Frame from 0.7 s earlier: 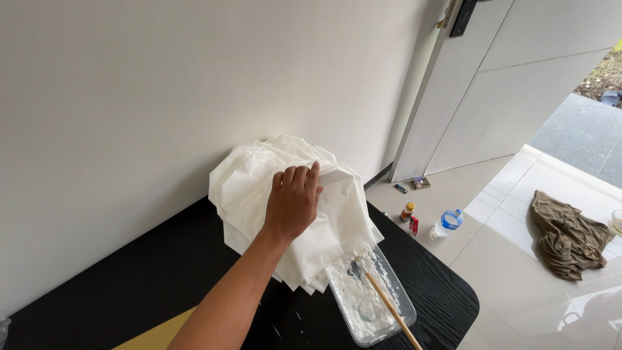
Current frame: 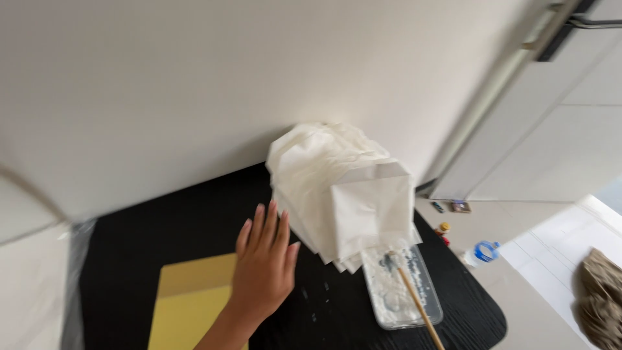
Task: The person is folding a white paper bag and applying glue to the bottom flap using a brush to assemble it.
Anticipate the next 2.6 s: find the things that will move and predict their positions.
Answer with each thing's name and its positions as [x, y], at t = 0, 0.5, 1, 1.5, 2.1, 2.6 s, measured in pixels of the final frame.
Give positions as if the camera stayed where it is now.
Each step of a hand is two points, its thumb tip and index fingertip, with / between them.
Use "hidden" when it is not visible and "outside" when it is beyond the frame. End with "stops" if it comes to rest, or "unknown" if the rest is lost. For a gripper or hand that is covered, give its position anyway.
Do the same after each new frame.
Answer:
yellow folding cardboard template: [196, 303] outside outside outside outside outside
left hand: [297, 247]/[287, 214] outside outside outside outside outside

